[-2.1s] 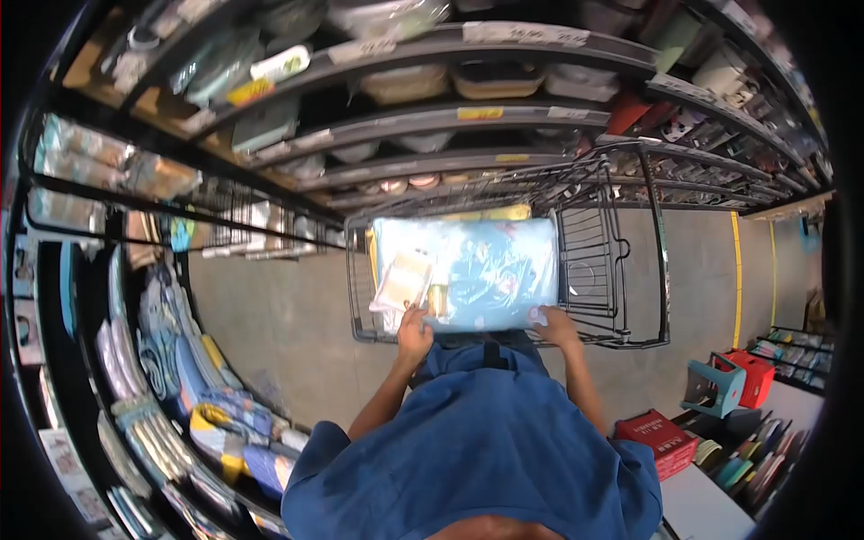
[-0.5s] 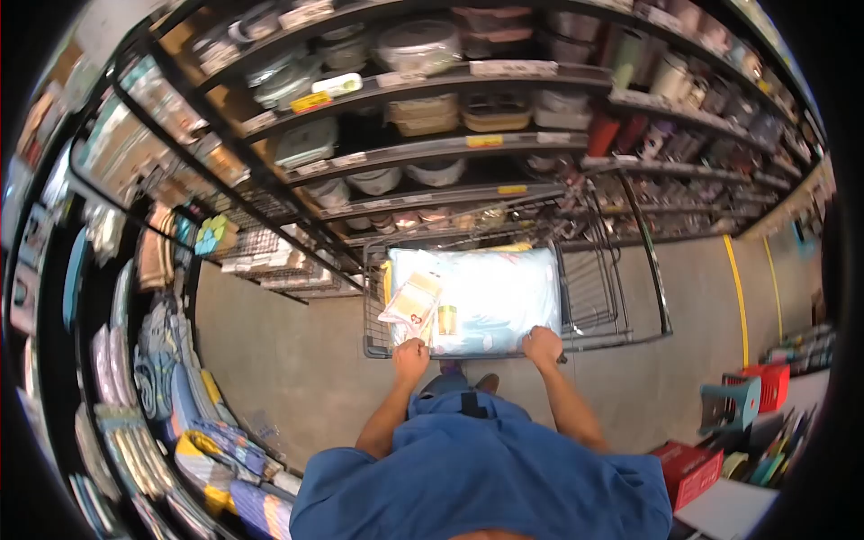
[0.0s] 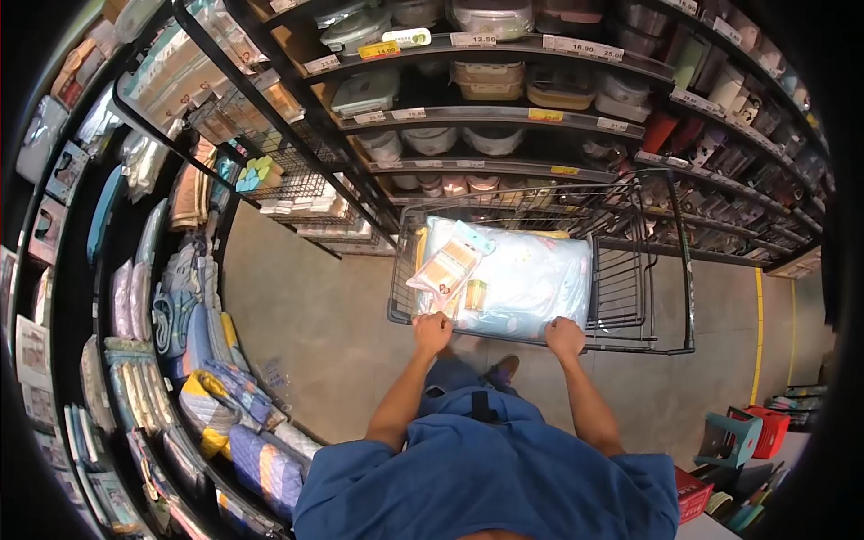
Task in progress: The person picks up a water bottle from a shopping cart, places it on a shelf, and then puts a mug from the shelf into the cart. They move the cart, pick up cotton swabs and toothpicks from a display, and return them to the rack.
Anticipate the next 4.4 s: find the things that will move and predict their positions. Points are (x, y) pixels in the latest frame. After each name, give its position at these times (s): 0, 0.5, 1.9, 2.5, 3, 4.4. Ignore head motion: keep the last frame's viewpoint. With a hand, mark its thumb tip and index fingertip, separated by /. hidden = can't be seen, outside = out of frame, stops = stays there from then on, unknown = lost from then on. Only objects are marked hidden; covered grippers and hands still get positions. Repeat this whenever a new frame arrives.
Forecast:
black wire shopping cart: (547, 273) (522, 287) (461, 302) (473, 281) (479, 263) (436, 263)
left hand: (449, 323)/(446, 324) (400, 328)/(391, 316) (363, 325)/(346, 309) (364, 314)/(352, 306) (361, 298)/(350, 292) (348, 271)/(343, 270)
right hand: (552, 324)/(557, 328) (532, 343)/(541, 344) (499, 367)/(505, 364) (503, 355)/(511, 355) (496, 345)/(504, 348) (470, 329)/(477, 335)

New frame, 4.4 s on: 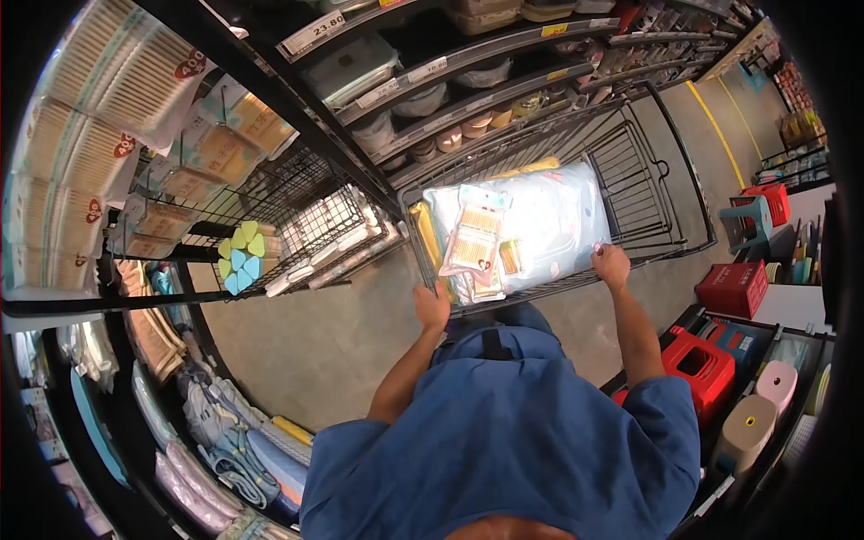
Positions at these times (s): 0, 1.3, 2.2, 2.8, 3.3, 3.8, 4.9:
large bag of cotton swabs: (474, 235) (469, 234) (469, 215) (157, 178) (42, 205) (38, 222) (58, 219)
left hand: (439, 283)/(427, 286) (464, 255)/(440, 247) (472, 278)/(448, 262) (191, 304)/(143, 312) (53, 300)/(50, 288) (53, 317)/(53, 300) (345, 300)/(328, 288)
right hand: (598, 253)/(602, 254) (503, 257)/(500, 261) (483, 276)/(479, 259) (212, 329)/(159, 223) (50, 303)/(39, 249) (48, 322)/(32, 271) (468, 200)/(459, 188)

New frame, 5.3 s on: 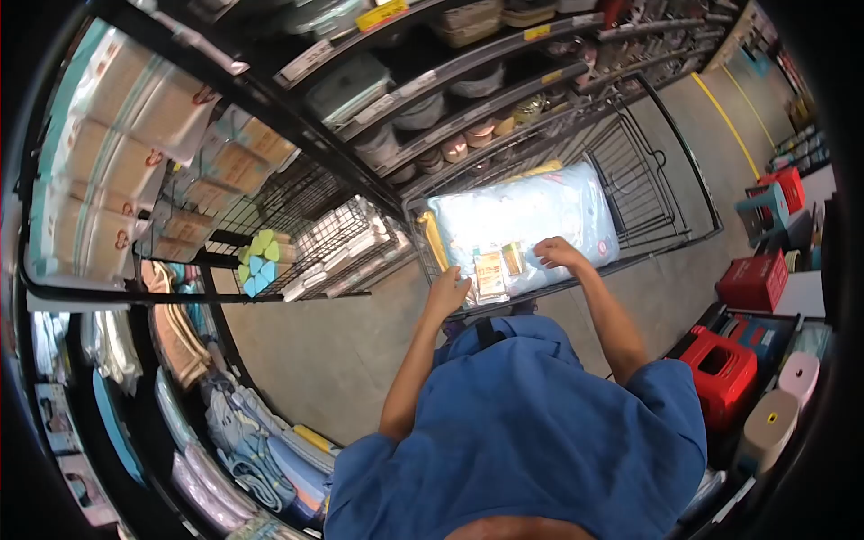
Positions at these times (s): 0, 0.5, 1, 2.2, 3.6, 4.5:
flat orange toothpick packet: (489, 271) (488, 268) (481, 265) (197, 243) (206, 200) (206, 200)
left hand: (470, 281)/(458, 271) (485, 284)/(478, 288) (491, 292)/(487, 284) (219, 261)/(193, 256) (387, 309)/(378, 298) (519, 259)/(519, 261)
right hand: (535, 251)/(534, 252) (497, 282)/(507, 288) (494, 284)/(493, 278) (221, 274)/(213, 236) (509, 230)/(514, 219) (517, 261)/(524, 258)

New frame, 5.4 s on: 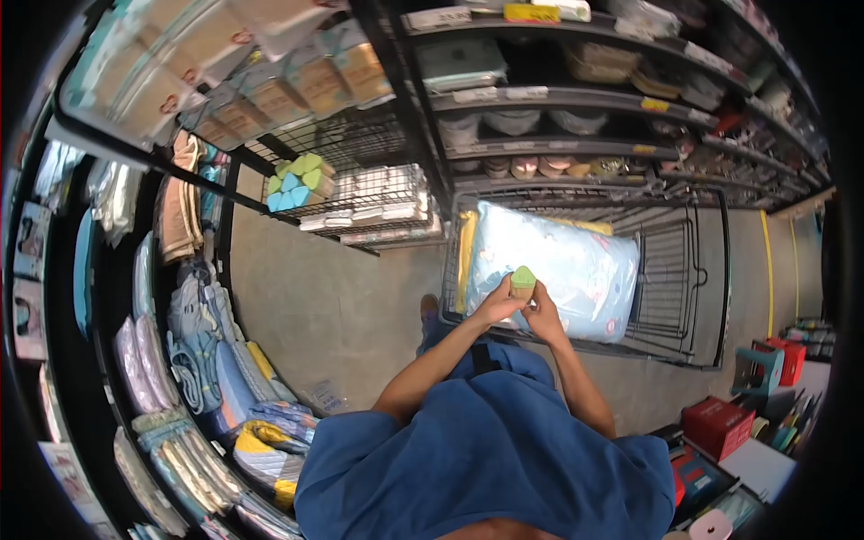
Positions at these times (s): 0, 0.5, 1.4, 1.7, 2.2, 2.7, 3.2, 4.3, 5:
green-lidded toothpick holder: (522, 283) (373, 208) (340, 171) (344, 180) (322, 196) stops
small white box with pink print: (477, 307) (477, 307) (477, 307) (477, 307) (477, 307) (477, 307) (495, 306) (476, 278) (453, 268)
left hand: (522, 303)/(520, 273) (383, 234)/(363, 199) (335, 184)/(326, 170) (339, 186)/(334, 170) (312, 207)/(304, 187) (407, 307)/(414, 294) (478, 296)/(483, 283) (462, 291)/(462, 261) (441, 284)/(433, 254)
right hand: (521, 308)/(530, 279) (384, 237)/(386, 191) (341, 195)/(338, 173) (341, 195)/(344, 187) (331, 212)/(340, 201) (456, 276)/(459, 260) (516, 313)/(526, 316) (482, 298)/(497, 273) (461, 291)/(462, 265)

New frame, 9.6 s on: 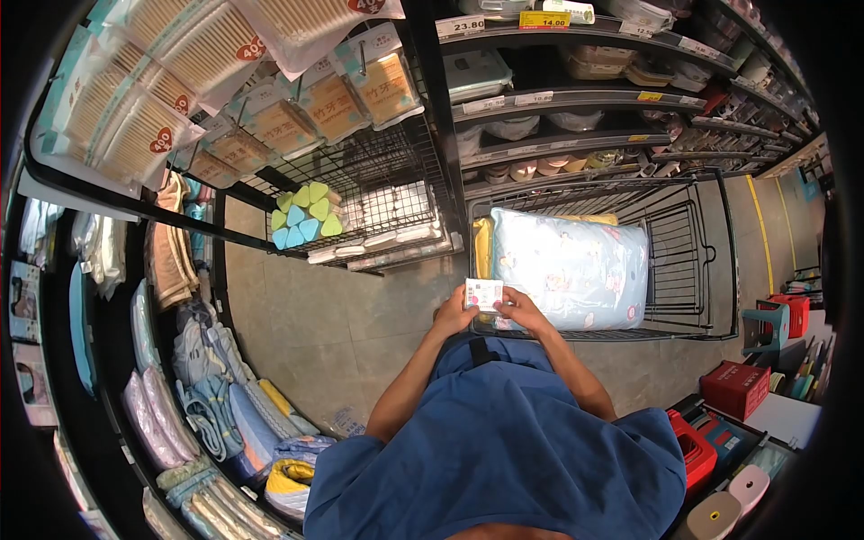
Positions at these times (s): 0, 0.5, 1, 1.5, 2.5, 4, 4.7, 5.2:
small white box with pink print: (483, 294) (483, 294) (482, 296) (482, 294) (477, 282) (389, 238) hidden hidden
left hand: (477, 309)/(468, 286) (478, 309)/(469, 285) (476, 310)/(467, 286) (476, 310)/(468, 286) (475, 307)/(457, 272) (395, 251)/(381, 237) (413, 379)/(406, 384) (467, 336)/(462, 326)

